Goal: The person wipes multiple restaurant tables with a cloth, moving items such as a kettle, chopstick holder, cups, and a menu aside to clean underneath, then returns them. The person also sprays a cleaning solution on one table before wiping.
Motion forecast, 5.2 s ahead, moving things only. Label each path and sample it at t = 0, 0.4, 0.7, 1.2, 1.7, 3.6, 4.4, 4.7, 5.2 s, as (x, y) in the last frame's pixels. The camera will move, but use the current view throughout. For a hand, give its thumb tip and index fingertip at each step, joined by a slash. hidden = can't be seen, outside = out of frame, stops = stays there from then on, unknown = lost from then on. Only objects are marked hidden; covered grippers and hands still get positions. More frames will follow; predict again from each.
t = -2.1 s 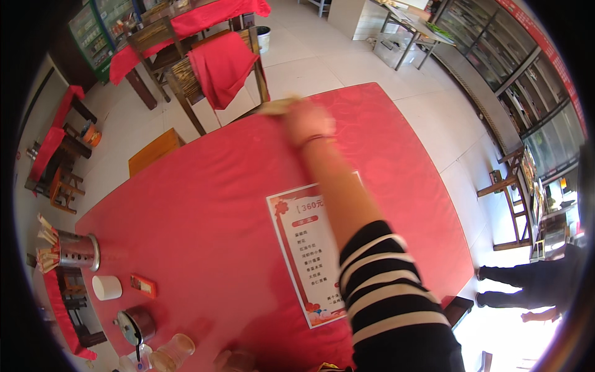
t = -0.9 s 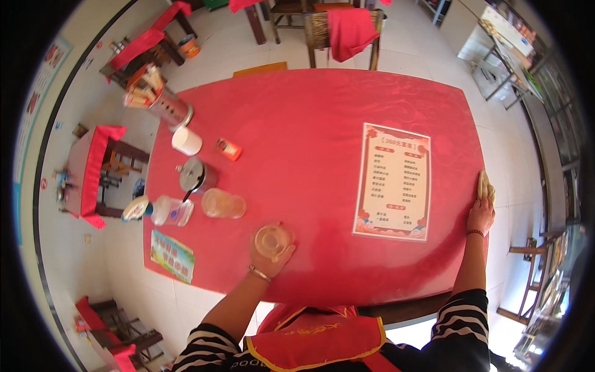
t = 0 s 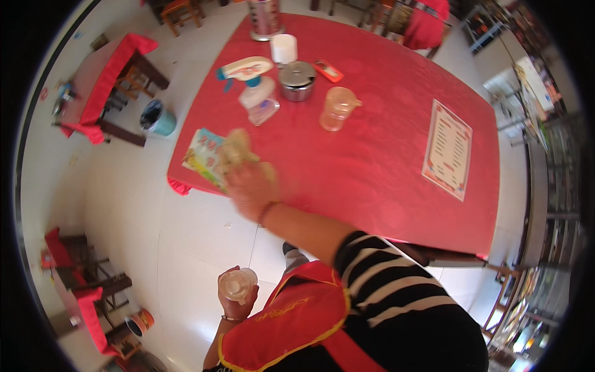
yellow and pink wiping cloth: (238, 156) (301, 194) (440, 209) (491, 208) (487, 210) (282, 126) (145, 149) (151, 103) (179, 40)
empty clear plastic cruet: (238, 285) (248, 251) (320, 213) (347, 203) (379, 195) (142, 257) (104, 147) (116, 99) (144, 35)
spray bottle with white and teal trigger: (255, 91) (255, 91) (255, 91) (255, 91) (255, 91) (279, 85) (152, 125) (164, 83) (187, 22)
left hand: (257, 286)/(235, 270) (269, 255)/(245, 234) (338, 219)/(322, 197) (365, 212)/(353, 189) (390, 207)/(383, 182) (156, 258)/(145, 252) (109, 153)/(108, 143) (120, 104)/(121, 97) (147, 35)/(149, 32)
right hand: (241, 185)/(236, 177) (309, 223)/(299, 206) (441, 235)/(441, 219) (484, 218)/(487, 207) (484, 229)/(484, 224) (271, 95)/(283, 84) (169, 109)/(172, 118) (178, 74)/(178, 84) (190, 24)/(197, 28)

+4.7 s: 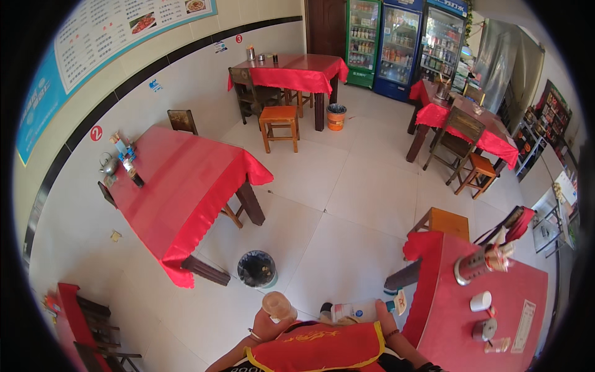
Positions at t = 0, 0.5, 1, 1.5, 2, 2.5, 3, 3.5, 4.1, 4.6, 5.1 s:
yellow and pink wiping cloth: (327, 317) (345, 223) (343, 145) (339, 98) (303, 58) (300, 50) (300, 48) (295, 50) (292, 52) (288, 52) (297, 48)
empty clear plastic cruet: (278, 306) (302, 197) (353, 136) (338, 84) (295, 58) (288, 47) (291, 46) (285, 48) (281, 50) (279, 50) (285, 45)
spray bottle with white and teal trigger: (364, 312) (365, 202) (375, 146) (350, 85) (323, 53) (315, 53) (313, 48) (318, 53) (315, 48) (312, 54) (320, 52)
left hand: (294, 321)/(287, 305) (312, 204)/(311, 196) (345, 139)/(354, 137) (334, 87)/(338, 87) (299, 58)/(300, 60) (296, 47)/(290, 49) (297, 45)/(292, 49) (291, 47)/(286, 51) (286, 48)/(283, 53) (285, 48)/(282, 54) (290, 45)/(287, 48)
right hand: (379, 301)/(369, 305) (365, 208)/(366, 212) (365, 154)/(362, 158) (345, 97)/(348, 97) (325, 60)/(327, 59) (314, 63)/(317, 62) (312, 59)/(313, 58) (319, 60)/(320, 60) (317, 56)/(318, 55) (312, 63)/(313, 63) (321, 62)/(321, 60)

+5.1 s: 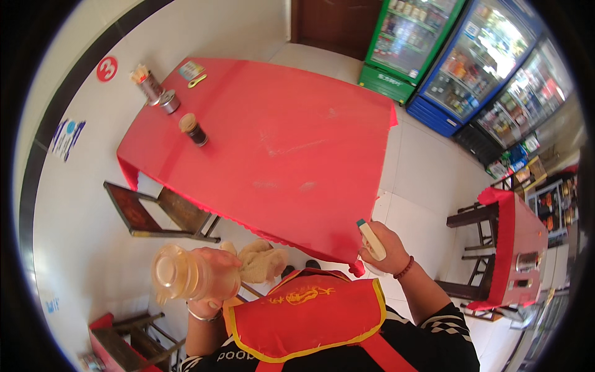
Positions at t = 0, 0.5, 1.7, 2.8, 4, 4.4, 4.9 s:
yellow and pink wiping cloth: (260, 261) (278, 234) (489, 246) (375, 236) (257, 143) (289, 194) (174, 155)
empty clear plastic cruet: (193, 274) (209, 195) (510, 234) (315, 287) (166, 200) (132, 200) (122, 208)
spray bottle with white and teal trigger: (373, 249) (419, 276) (509, 296) hidden hidden hidden hidden
left hand: (222, 306)/(210, 253) (261, 207)/(252, 185) (510, 257)/(501, 225) (328, 314)/(320, 278) (181, 202)/(172, 194) (141, 202)/(136, 196) (128, 208)/(125, 203)
right hand: (361, 250)/(362, 235) (415, 267)/(425, 267) (512, 296)/(519, 295) (432, 212)/(421, 218) (235, 143)/(232, 135) (271, 212)/(260, 200) (152, 156)/(147, 146)

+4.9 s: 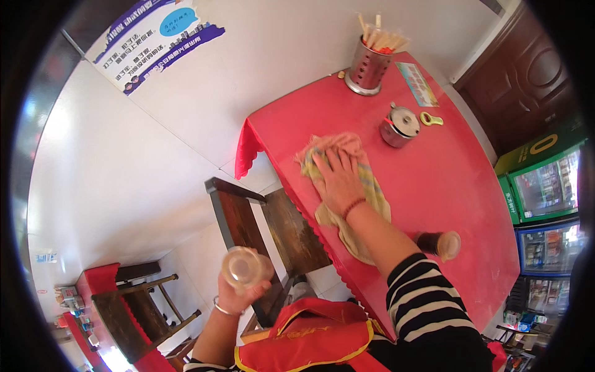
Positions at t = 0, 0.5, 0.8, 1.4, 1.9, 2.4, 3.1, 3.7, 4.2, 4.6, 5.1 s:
yellow and pink wiping cloth: (346, 191) (324, 133) (312, 183) (345, 161) (312, 171) (319, 129) (309, 131) (345, 157) (359, 180) (405, 293) (438, 301)
empty clear plastic cruet: (246, 269) (260, 255) (268, 253) (247, 239) (248, 220) (251, 219) (256, 220) (259, 217) (262, 215) (262, 213) (324, 202)
left hand: (270, 289)/(250, 251) (281, 273)/(259, 246) (274, 267)/(258, 243) (274, 266)/(251, 237) (275, 245)/(255, 217) (275, 252)/(252, 223) (269, 250)/(244, 221) (265, 238)/(250, 212) (259, 230)/(243, 208) (258, 221)/(244, 200) (315, 204)/(305, 175)
right hand: (320, 179)/(319, 155) (291, 109)/(301, 94) (302, 192)/(297, 174) (323, 136)/(326, 115) (299, 181)/(293, 163) (308, 105)/(310, 96) (321, 91)/(324, 91) (375, 201)/(382, 195) (332, 178)/(347, 162) (390, 297)/(405, 283) (409, 294)/(420, 280)

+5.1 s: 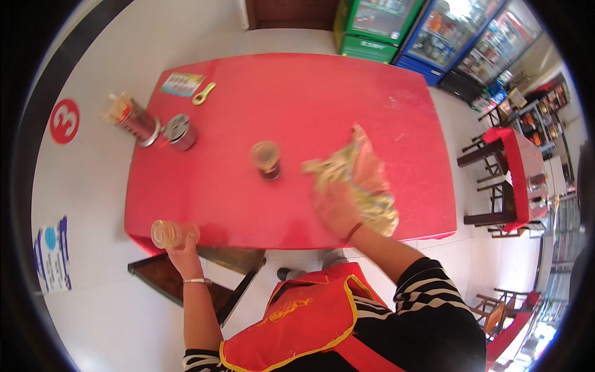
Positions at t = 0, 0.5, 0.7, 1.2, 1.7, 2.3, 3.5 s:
yellow and pink wiping cloth: (358, 181) (411, 158) (411, 161) (348, 175) (269, 150) (241, 100) (241, 100)
empty clear plastic cruet: (174, 233) (186, 201) (192, 195) stops
cruet of dark sauce: (266, 160) (266, 160) (266, 160) (264, 162) (132, 221) (137, 213) (142, 214)
steel holder with chopsticks: (138, 122) (138, 122) (138, 122) (138, 122) (138, 122) (138, 122) (121, 127)
left hand: (189, 234)/(170, 226) (198, 202)/(178, 200) (227, 215)/(200, 214) (285, 175)/(259, 156) (155, 219)/(136, 214) (157, 209)/(143, 210) (165, 210)/(156, 209)
right hand: (325, 204)/(321, 187) (404, 145)/(404, 135) (409, 154)/(407, 145) (350, 207)/(339, 197) (259, 163)/(244, 154) (207, 145)/(194, 110) (131, 127)/(126, 115)

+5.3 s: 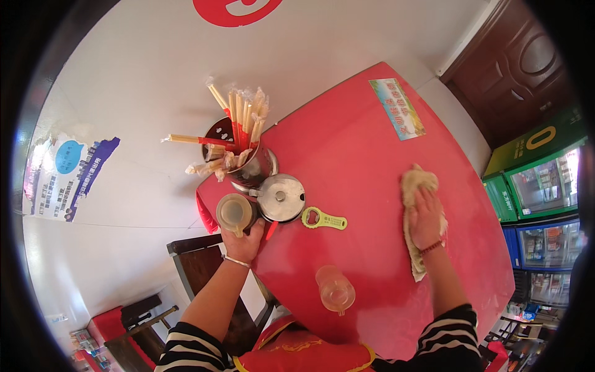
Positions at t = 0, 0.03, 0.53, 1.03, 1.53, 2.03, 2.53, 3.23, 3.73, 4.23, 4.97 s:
yellow and pink wiping cloth: (421, 214) (412, 208) (308, 144) (446, 174) (395, 224) (324, 152) (380, 110) (458, 283) (402, 179) (376, 308) (371, 220)
empty clear plastic cruet: (335, 289) (335, 289) (335, 289) (335, 289) (335, 289) (335, 289) (335, 289) (335, 289) (335, 289) (335, 289) (243, 305)
cruet of dark sauce: (237, 214) (238, 214) (233, 220) (226, 217) (232, 216) (233, 217) (225, 217) (233, 197) (257, 157) (274, 162) (274, 162)
small lidded steel pot with red spoon: (281, 198) (281, 198) (281, 198) (281, 198) (281, 198) (281, 198) (281, 198) (281, 198) (310, 169) (317, 172) (317, 172)
steel holder with chopsticks: (242, 156) (242, 156) (242, 156) (242, 156) (242, 156) (242, 156) (242, 156) (242, 156) (292, 122) (288, 117) (288, 117)
left hand: (260, 221)/(247, 208) (261, 222)/(248, 209) (253, 229)/(238, 207) (242, 224)/(232, 208) (251, 225)/(240, 209) (253, 227)/(240, 210) (238, 225)/(225, 207) (250, 207)/(239, 191) (272, 174)/(256, 153) (312, 311)/(286, 257) (260, 301)/(235, 276)
right hand: (414, 208)/(420, 191) (404, 205)/(406, 187) (286, 140)/(277, 135) (453, 152)/(452, 154) (389, 231)/(386, 219) (307, 152)/(298, 149) (379, 87)/(377, 85) (467, 267)/(472, 260) (387, 164)/(385, 157) (371, 317)/(364, 307) (364, 196)/(360, 178)

